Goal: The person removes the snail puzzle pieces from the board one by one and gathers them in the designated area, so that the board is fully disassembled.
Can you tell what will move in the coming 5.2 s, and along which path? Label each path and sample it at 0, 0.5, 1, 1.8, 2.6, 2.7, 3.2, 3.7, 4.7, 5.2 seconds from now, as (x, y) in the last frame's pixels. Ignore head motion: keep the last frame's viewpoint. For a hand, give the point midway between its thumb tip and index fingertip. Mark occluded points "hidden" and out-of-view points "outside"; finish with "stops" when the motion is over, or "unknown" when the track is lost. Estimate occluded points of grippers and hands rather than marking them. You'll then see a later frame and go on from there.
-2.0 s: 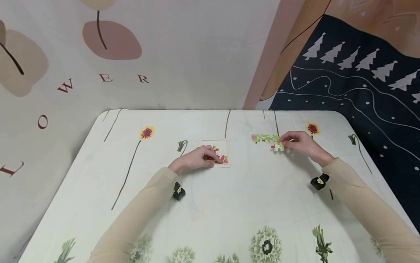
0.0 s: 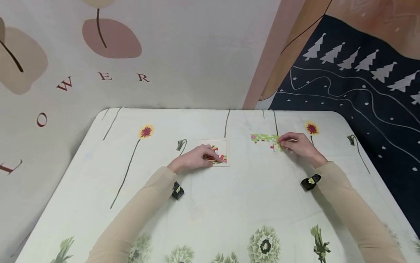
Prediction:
red and yellow snail shell puzzle piece: (215, 150) (215, 150) (215, 150) (215, 150) (215, 150) (215, 150) (214, 150) (214, 149) (226, 148) (237, 144)
left hand: (211, 164) (203, 160) (200, 158) stops
right hand: (275, 142) (258, 139) (239, 139) (218, 145) (212, 149) (212, 148) (212, 148) (211, 147) (225, 147) (236, 141)

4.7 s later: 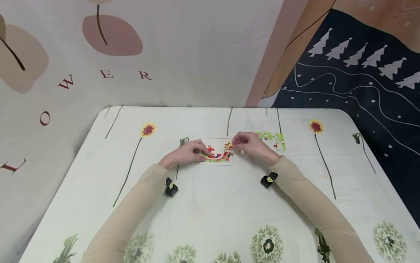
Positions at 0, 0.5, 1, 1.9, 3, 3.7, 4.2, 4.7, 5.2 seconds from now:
red and yellow snail shell puzzle piece: (228, 147) (240, 143) (250, 140) (265, 143) (270, 145) stops
right hand: (228, 146) (239, 139) (249, 137) (264, 139) (268, 141) (267, 141) (264, 139) (245, 140) (231, 140)

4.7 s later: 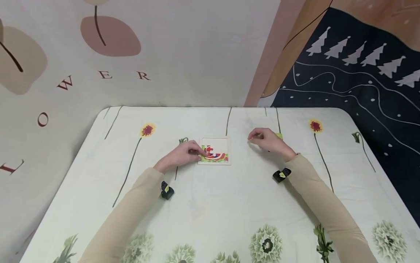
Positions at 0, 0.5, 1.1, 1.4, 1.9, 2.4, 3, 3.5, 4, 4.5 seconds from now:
green puzzle piece with red snail head: (207, 149) (207, 149) (207, 149) (207, 149) (206, 149) (206, 149) (209, 147) (216, 146) (227, 143) (240, 139)
right hand: (244, 140) (230, 140) (212, 144) (205, 145) (203, 147) (202, 146) (205, 144) (212, 142) (223, 138) (236, 134)

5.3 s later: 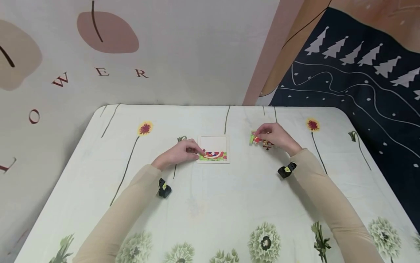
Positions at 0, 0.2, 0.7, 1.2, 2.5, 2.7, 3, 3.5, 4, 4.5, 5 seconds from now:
left hand: (196, 156) (196, 156) (196, 157) (196, 156) (202, 156) (205, 155) stops
right hand: (251, 136) (253, 138) (253, 139) (253, 138) (235, 147) (227, 149) (221, 151) (220, 153) (220, 152) (219, 150) (224, 148)

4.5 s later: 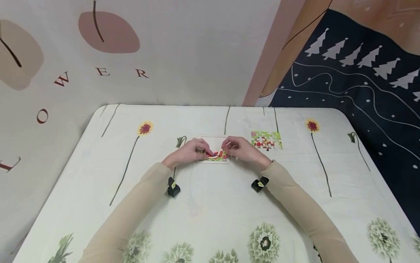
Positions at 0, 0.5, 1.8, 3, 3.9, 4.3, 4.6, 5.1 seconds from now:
green and red corner puzzle piece: (222, 156) (227, 155) (253, 151) (275, 153) (280, 154) stops
left hand: (205, 157) (205, 157) (205, 157) (205, 157) (205, 157) (205, 157) (203, 155) (197, 152)
right hand: (218, 150) (224, 149) (251, 146) (273, 147) (277, 151) (277, 151) (274, 150) (253, 148)

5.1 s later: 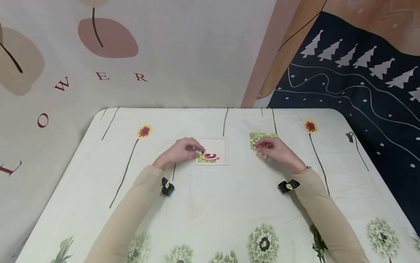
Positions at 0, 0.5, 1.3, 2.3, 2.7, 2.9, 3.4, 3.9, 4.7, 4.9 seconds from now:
puzzle piece with purple spot and stripes: (211, 158) (211, 158) (211, 158) (211, 158) (213, 156) (215, 155) (226, 152) (239, 150) (259, 150) (261, 152)
right hand: (251, 149) (232, 151) (212, 154) (210, 156) (212, 152) (214, 150) (223, 149) (238, 147) (257, 148) (259, 148)

